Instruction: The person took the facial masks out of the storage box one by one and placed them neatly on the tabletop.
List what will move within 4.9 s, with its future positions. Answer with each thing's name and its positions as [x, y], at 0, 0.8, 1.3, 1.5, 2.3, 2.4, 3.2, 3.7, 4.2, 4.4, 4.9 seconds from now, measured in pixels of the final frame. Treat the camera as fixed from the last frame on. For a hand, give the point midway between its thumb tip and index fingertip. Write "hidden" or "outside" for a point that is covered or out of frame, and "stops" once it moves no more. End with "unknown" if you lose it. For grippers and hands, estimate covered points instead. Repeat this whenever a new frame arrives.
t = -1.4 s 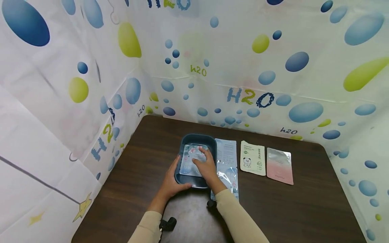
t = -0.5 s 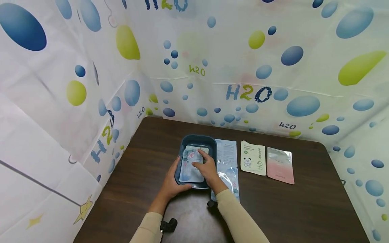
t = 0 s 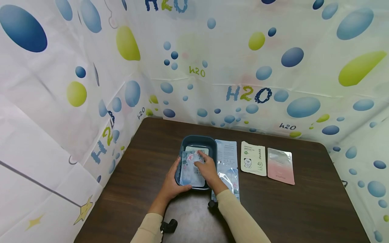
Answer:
blue floral facial mask packet: [193, 169] [195, 165] [201, 157] [207, 154] [241, 154] [244, 157] [256, 189] stops
right hand: [192, 155] [194, 151] [201, 143] [207, 141] [244, 139] [246, 142] [255, 177] [252, 181] stops

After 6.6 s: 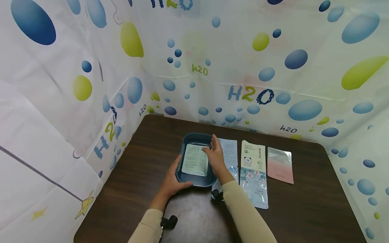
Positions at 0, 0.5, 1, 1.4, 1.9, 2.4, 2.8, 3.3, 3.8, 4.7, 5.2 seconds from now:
pale green facial mask packet: [196, 160] [195, 160] [195, 159] [194, 159] [192, 162] [195, 159] [203, 152] [225, 142] [264, 150] [280, 190] [279, 193]
right hand: [204, 141] [196, 149] [196, 148] [195, 149] [191, 150] [196, 146] [204, 139] [228, 129] [269, 136] [282, 180] [279, 183]

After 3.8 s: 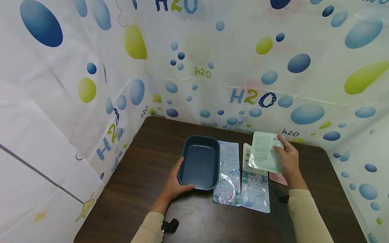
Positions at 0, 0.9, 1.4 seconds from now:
pale green facial mask packet: [266, 153] [282, 194] [281, 196]
right hand: [272, 139] [285, 183] [282, 187]

